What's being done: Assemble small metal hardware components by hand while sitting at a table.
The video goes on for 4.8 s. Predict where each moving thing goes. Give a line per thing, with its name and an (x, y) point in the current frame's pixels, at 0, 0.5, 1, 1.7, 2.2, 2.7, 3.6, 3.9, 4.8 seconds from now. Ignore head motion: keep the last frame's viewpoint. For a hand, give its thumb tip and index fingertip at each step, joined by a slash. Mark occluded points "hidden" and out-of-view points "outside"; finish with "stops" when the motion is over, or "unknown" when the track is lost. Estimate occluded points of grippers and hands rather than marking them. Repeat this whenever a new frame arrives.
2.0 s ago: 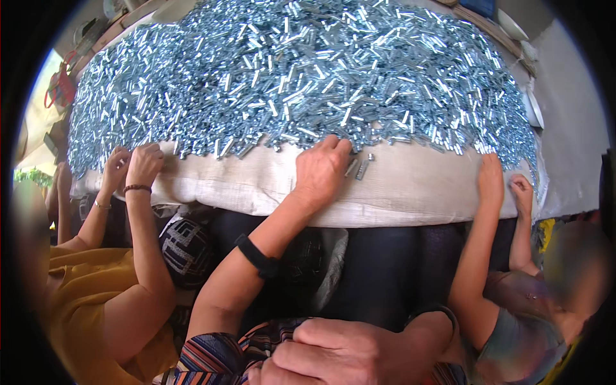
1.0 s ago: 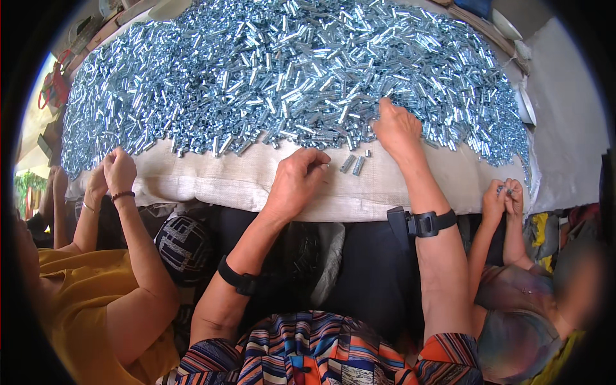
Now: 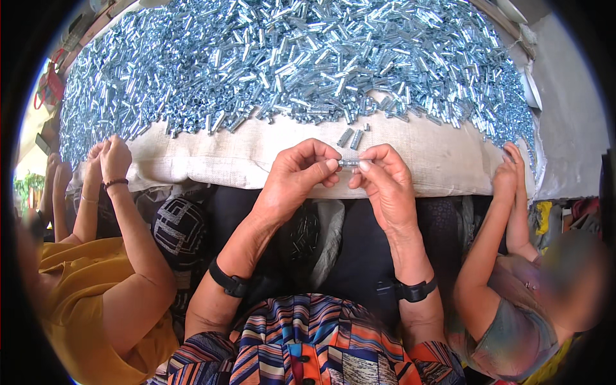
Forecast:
silver metal sleeve: (351, 163) (348, 164) (318, 195) hidden hidden hidden hidden hidden hidden
silver metal sleeve: hidden hidden hidden (394, 113) (379, 139) (375, 140) (355, 160) (355, 162) (336, 162)
small metal cone nut: (366, 127) (366, 127) (366, 127) (366, 127) hidden hidden (343, 159) (344, 161) hidden
left hand: (334, 163)/(337, 161) (328, 166)/(330, 160) (312, 159)/(314, 153) (355, 131)/(359, 124) (358, 132)/(354, 128) (362, 132)/(357, 128) (339, 159)/(343, 156) unknown
right hand: (362, 163)/(362, 160) (342, 165)/(349, 161) (323, 183)/(335, 176) (398, 118)/(403, 111) (387, 146)/(386, 140) (383, 147)/(384, 142) (369, 159)/(371, 158) (367, 163)/(371, 163) (329, 162)/(341, 162)

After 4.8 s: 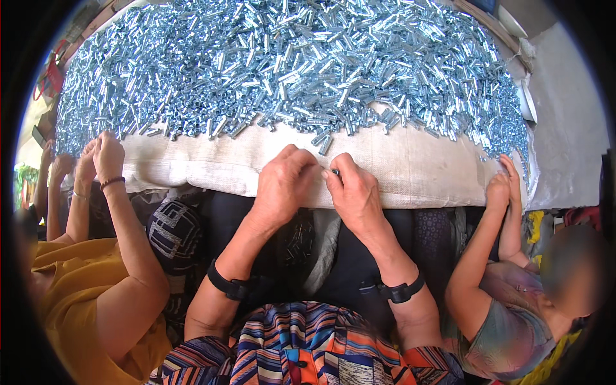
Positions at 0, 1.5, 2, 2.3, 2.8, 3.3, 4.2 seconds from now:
silver metal sleeve: (325, 145) (336, 170) (336, 176) (336, 186) (340, 178) hidden hidden
small metal cone nut: hidden (328, 165) (329, 173) (330, 182) hidden hidden hidden
left hand: (310, 170)/(311, 164) (322, 165)/(326, 161) (323, 173)/(327, 170) (322, 179)/(327, 178) (330, 178)/(331, 177) (275, 142)/(272, 135) (273, 140)/(272, 131)
right hand: (328, 172)/(340, 172) (346, 175)/(343, 168) (346, 180)/(343, 174) (349, 186)/(346, 182) (343, 184)/(344, 180) (324, 169)/(329, 169) (335, 144)/(340, 136)

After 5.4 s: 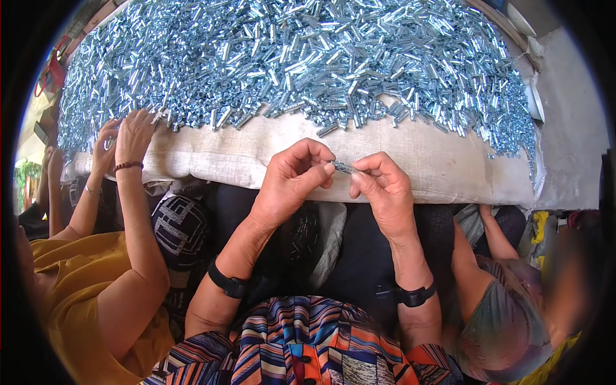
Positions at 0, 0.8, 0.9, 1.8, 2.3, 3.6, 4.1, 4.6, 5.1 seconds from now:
silver metal sleeve: (344, 167) (332, 169) (324, 199) hidden hidden hidden hidden hidden hidden
silver metal sleeve: (327, 129) (327, 129) (327, 129) (337, 156) (345, 166) (335, 169) hidden hidden hidden
small metal cone nut: hidden hidden hidden (321, 152) (334, 163) hidden hidden hidden hidden
silver metal sleeve: hidden hidden hidden hidden hidden hidden hidden (345, 124) (343, 154)
small metal cone nut: hidden hidden hidden hidden hidden hidden hidden (303, 138) (329, 156)
left hand: (330, 166)/(331, 161) (308, 132)/(307, 121) (313, 129)/(311, 120) (316, 152)/(322, 146) (328, 163)/(333, 161) (306, 154)/(305, 146) (313, 115)/(304, 109) (297, 141)/(298, 139) (323, 156)/(330, 151)
right hand: (354, 175)/(355, 170) (332, 162)/(344, 160) (330, 176)/(340, 174) (345, 161)/(346, 157) (355, 168)/(353, 165) (332, 170)/(342, 168) (339, 142)/(347, 142) (345, 127)/(351, 120) (350, 158)/(350, 156)

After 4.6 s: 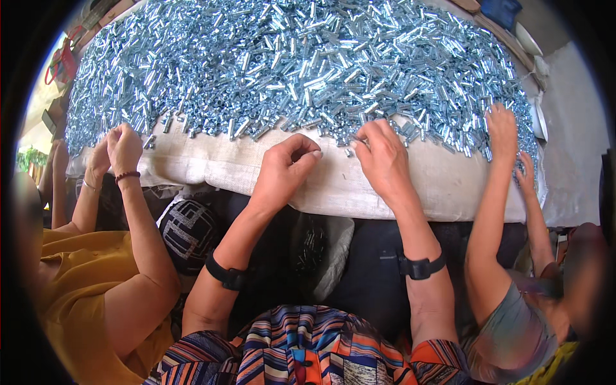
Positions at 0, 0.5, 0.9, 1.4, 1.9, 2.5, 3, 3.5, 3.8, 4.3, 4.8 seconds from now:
silver metal sleeve: (360, 141) (358, 171) (357, 178) (349, 170) (351, 163) (334, 230) hidden hidden hidden hidden hidden
small metal cone nut: (319, 153) (344, 172) (348, 175) (339, 167) hidden hidden hidden hidden hidden hidden hidden
silver metal sleeve: hidden hidden hidden hidden hidden hidden hidden (359, 129) (357, 133) (357, 164) (360, 170)
small metal cone nut: hidden hidden hidden hidden hidden hidden hidden hidden hidden (335, 151) (345, 166)
left hand: (313, 155)/(314, 154) (338, 172)/(345, 167) (342, 173)/(347, 170) (334, 166)/(338, 164) (333, 168)/(337, 162) (309, 140)/(311, 130) (330, 139)/(328, 133) (329, 137)/(322, 130) (326, 136)/(320, 129) (333, 153)/(334, 150) (346, 174)/(351, 165)
right hand: (359, 145)/(365, 137) (364, 175)/(364, 173) (365, 181)/(367, 179) (358, 175)/(360, 175) (345, 167)/(355, 163) (345, 186)/(354, 188) (363, 124)/(369, 113) (358, 134)/(365, 128) (356, 135)/(364, 133) (364, 170)/(364, 170) (367, 175)/(367, 174)

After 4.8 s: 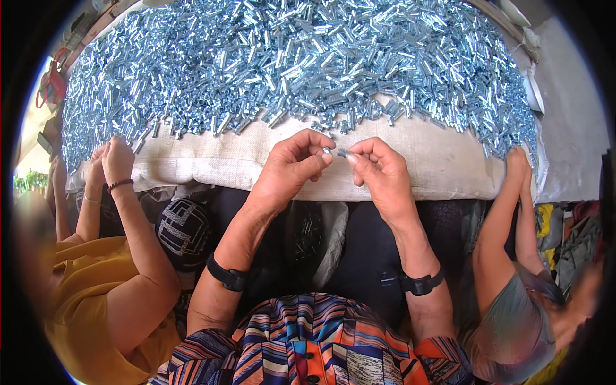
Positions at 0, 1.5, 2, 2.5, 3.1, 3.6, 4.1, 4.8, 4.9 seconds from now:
silver metal sleeve: hidden hidden hidden (354, 130) (341, 160) (347, 168) (344, 169) hidden hidden
small metal cone nut: hidden hidden hidden (316, 139) (331, 153) (339, 166) hidden hidden hidden
left hand: (328, 158)/(334, 150) (307, 133)/(311, 121) (306, 131)/(307, 122) (311, 141)/(315, 136) (322, 152)/(329, 149) (333, 169)/(338, 164) (326, 170)/(326, 166) (321, 133)/(316, 130) (316, 134)/(313, 131)
right hand: (350, 158)/(350, 157) (335, 175)/(344, 176) (349, 130)/(357, 119) (357, 135)/(361, 129) (347, 171)/(352, 165) (360, 166)/(361, 167) (339, 169)/(349, 167) (365, 97)/(371, 98) (361, 103)/(368, 104)

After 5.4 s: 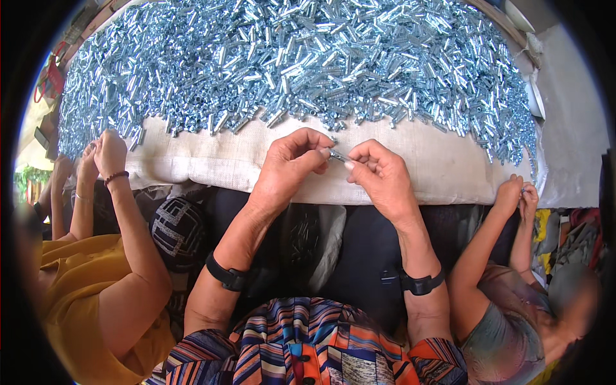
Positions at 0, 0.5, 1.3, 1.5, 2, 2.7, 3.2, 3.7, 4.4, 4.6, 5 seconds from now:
silver metal sleeve: (339, 157) (345, 164) (354, 173) hidden hidden hidden hidden hidden hidden hidden hidden
silver metal sleeve: hidden hidden (329, 151) (325, 150) (315, 147) (348, 163) (345, 161) (352, 164) hidden hidden hidden
small metal cone nut: hidden hidden hidden hidden (294, 124) (331, 158) (337, 160) hidden hidden hidden hidden
silver metal sleeve: hidden hidden hidden hidden hidden hidden hidden hidden hidden (344, 114) (339, 141)
left hand: (324, 152)/(328, 147) (332, 163)/(334, 156) (313, 142)/(311, 137) (331, 145)/(323, 136) (292, 126)/(298, 123) (326, 158)/(330, 155) (331, 157)/(335, 155) (333, 167)/(334, 161) (328, 131)/(318, 124) (321, 131)/(314, 124) (318, 143)/(321, 140)
right hand: (349, 165)/(351, 162) (354, 171)/(355, 165) (345, 177)/(356, 174) (332, 204)/(344, 202) (323, 153)/(333, 144) (350, 160)/(346, 160) (356, 163)/(354, 163) (341, 163)/(348, 162) (340, 132)/(348, 129) (341, 119)/(347, 110) (347, 152)/(348, 147)

